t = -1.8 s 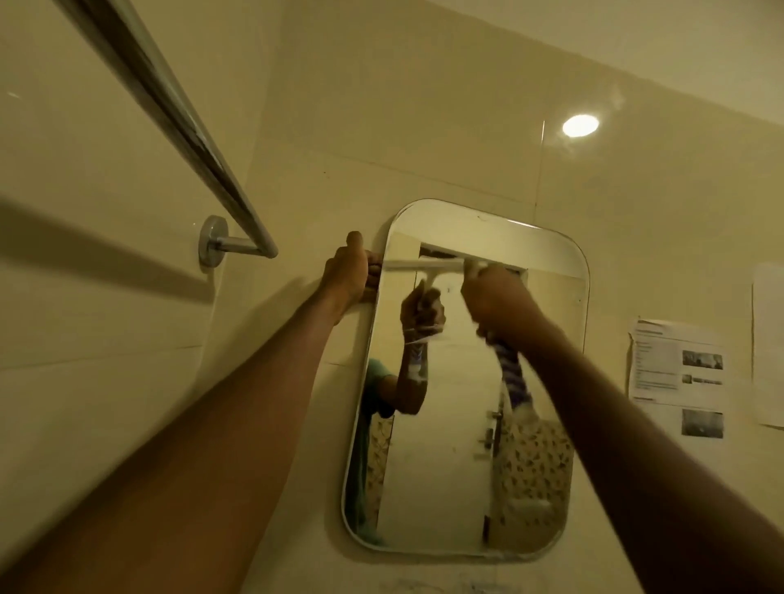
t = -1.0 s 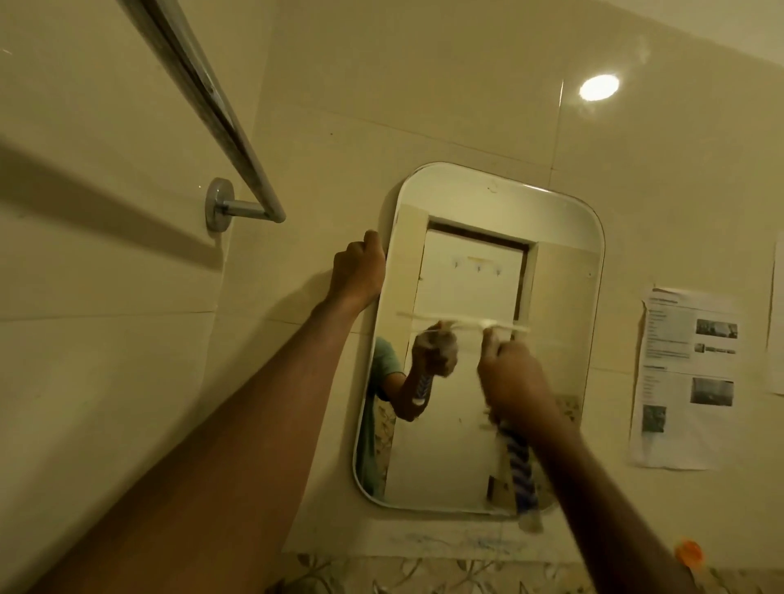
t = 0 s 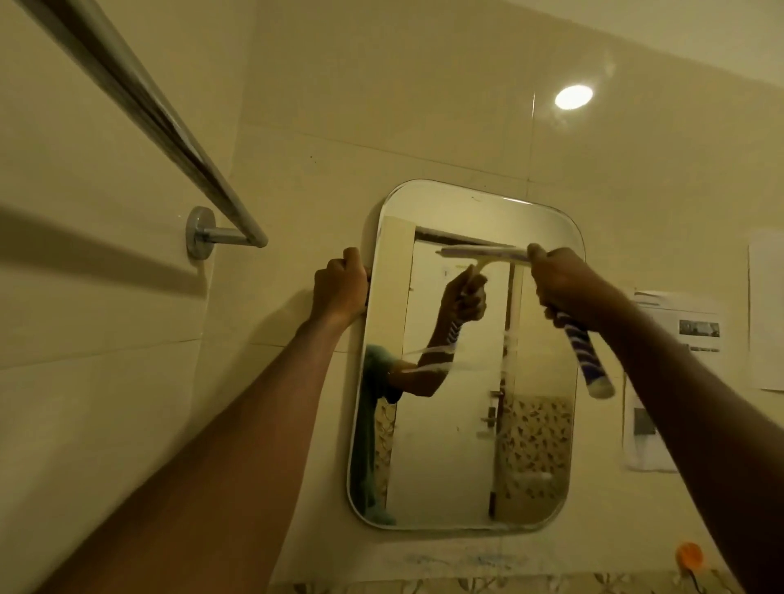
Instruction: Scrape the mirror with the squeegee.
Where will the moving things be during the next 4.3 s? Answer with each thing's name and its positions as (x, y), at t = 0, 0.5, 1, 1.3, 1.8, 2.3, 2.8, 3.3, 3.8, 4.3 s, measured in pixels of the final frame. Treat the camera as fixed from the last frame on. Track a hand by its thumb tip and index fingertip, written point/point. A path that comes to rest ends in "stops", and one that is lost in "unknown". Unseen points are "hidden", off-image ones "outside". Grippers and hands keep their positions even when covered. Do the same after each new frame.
white squeegee with blue striped handle: (548, 282) (579, 277) (550, 243) (524, 365) (561, 375) (578, 402) (584, 405) (537, 343) (509, 347) (486, 283)
left hand: (349, 252)/(367, 276) (354, 256)/(371, 285) (352, 256)/(365, 280) (355, 254)/(370, 284) (357, 257)/(370, 290) (359, 271)/(370, 304) (356, 286)/(370, 314) (358, 291)/(371, 319) (350, 292)/(367, 321) (342, 285)/(367, 311)
right hand: (529, 245)/(526, 276) (562, 241)/(558, 272) (532, 205)/(530, 243) (507, 334)/(505, 377) (549, 344)/(541, 385) (563, 369)/(551, 407) (575, 372)/(557, 404) (527, 311)/(513, 343) (502, 312)/(489, 349) (470, 254)/(466, 274)

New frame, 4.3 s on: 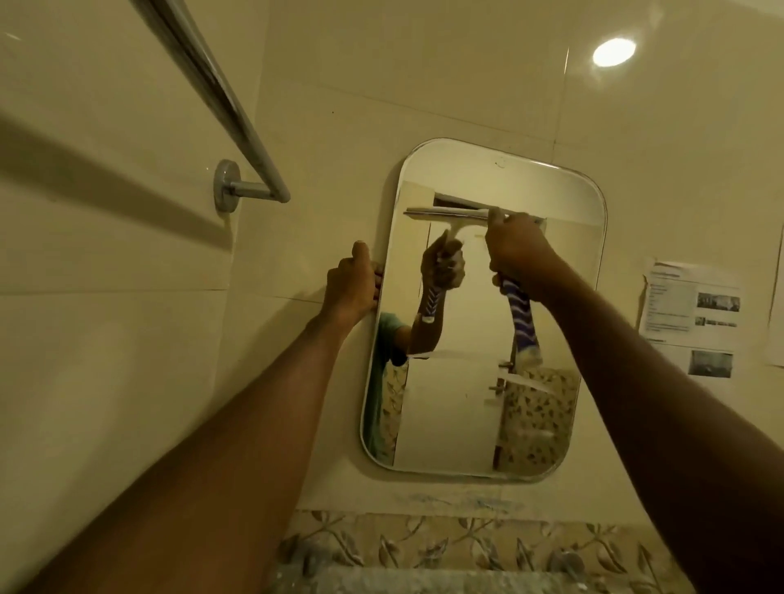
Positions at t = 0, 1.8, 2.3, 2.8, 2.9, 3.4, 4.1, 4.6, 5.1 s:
white squeegee with blue striped handle: (502, 245) (508, 270) (522, 307) (532, 349) (531, 358) (560, 366) (558, 471) (551, 473) (470, 417)
left hand: (361, 242)/(384, 270) (371, 249)/(374, 270) (374, 265)/(383, 283) (368, 288)/(377, 310) (368, 289)/(376, 313) (367, 304)/(376, 335) (361, 323)/(371, 354) (361, 324)/(372, 353) (358, 320)/(374, 345)
right hand: (489, 215)/(483, 236) (495, 238)/(485, 274) (513, 267)/(499, 307) (529, 313)/(510, 356) (531, 325)/(513, 367) (555, 336)/(538, 374) (556, 440)/(535, 476) (551, 441)/(528, 481) (467, 389)/(452, 434)

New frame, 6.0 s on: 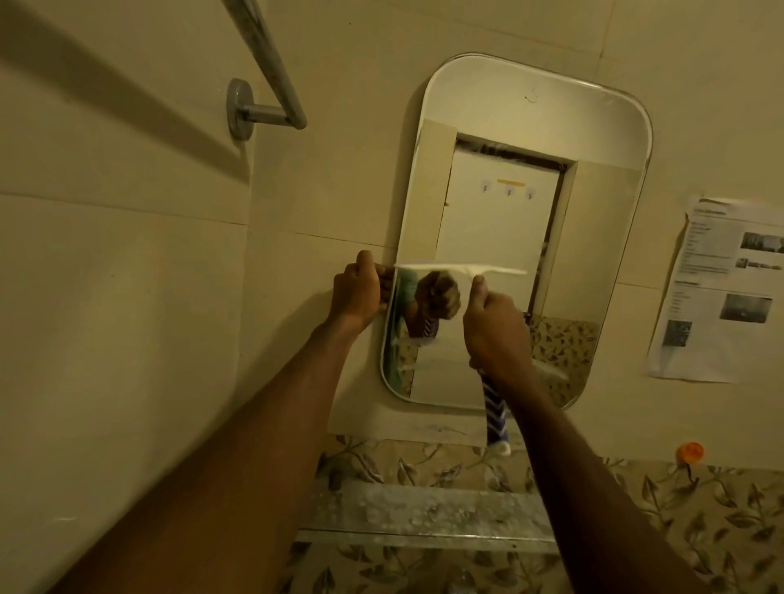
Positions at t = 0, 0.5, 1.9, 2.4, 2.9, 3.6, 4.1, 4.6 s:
white squeegee with blue striped handle: (480, 311) (478, 350) (556, 432) (560, 439) (571, 410) (579, 392) (625, 274) (600, 364)
left hand: (367, 251)/(391, 277) (364, 249)/(392, 277) (383, 260)/(393, 290) stops
right hand: (480, 272)/(463, 315) (474, 319)/(460, 363) (556, 406)/(536, 449) (570, 410)/(542, 447) (572, 383)/(545, 421) (574, 364)/(551, 401) (617, 250)/(606, 257) (596, 340)/(575, 359)

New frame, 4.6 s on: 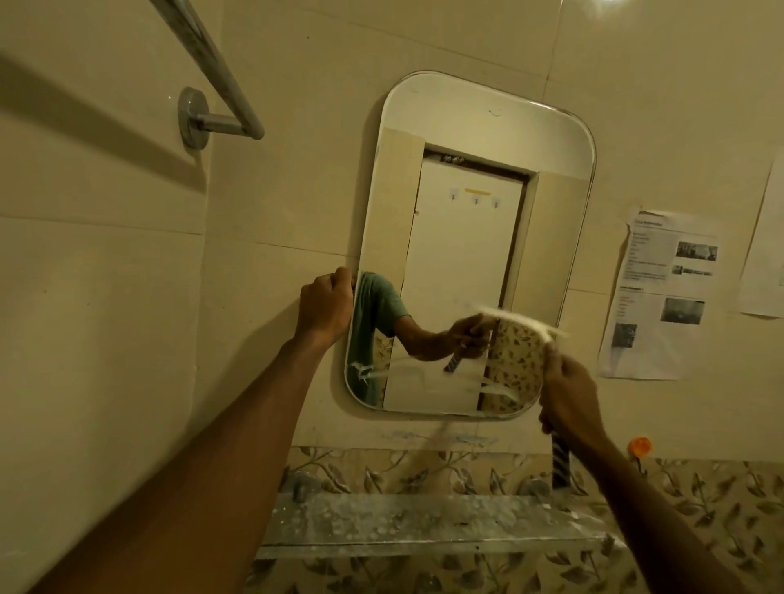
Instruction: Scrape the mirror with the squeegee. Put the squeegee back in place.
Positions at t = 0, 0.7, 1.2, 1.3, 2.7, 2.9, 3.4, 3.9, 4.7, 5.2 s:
white squeegee with blue striped handle: (552, 366) (500, 390) (449, 403) (433, 439) (471, 442) (430, 426) (504, 440) (495, 434) (582, 468) (635, 488)
left hand: (346, 266)/(358, 294) (346, 268)/(359, 294) (345, 269)/(359, 293) (345, 269)/(359, 293) (342, 311)/(350, 329) (343, 333)/(353, 355) (352, 338)/(349, 341) (357, 340)/(345, 337) (430, 377)/(392, 350) (556, 440)/(530, 403)
right hand: (549, 344)/(531, 362) (499, 376)/(481, 400) (445, 389)/(429, 417) (429, 428)/(416, 456) (459, 433)/(473, 456) (421, 416)/(427, 435) (504, 427)/(519, 453) (495, 419)/(510, 445) (584, 455)/(590, 480) (635, 468)/(635, 510)

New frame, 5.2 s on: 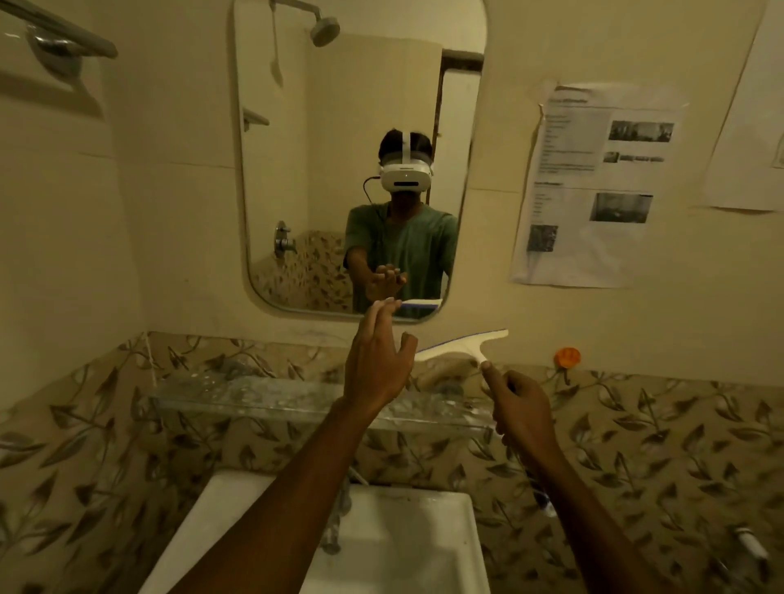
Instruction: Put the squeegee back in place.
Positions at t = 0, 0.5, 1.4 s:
white squeegee with blue striped handle: (492, 380) (584, 501) outside
left hand: (409, 332)/(397, 299) (481, 450)/(462, 411) outside
right hand: (486, 359)/(498, 402) (569, 482)/(576, 518) outside

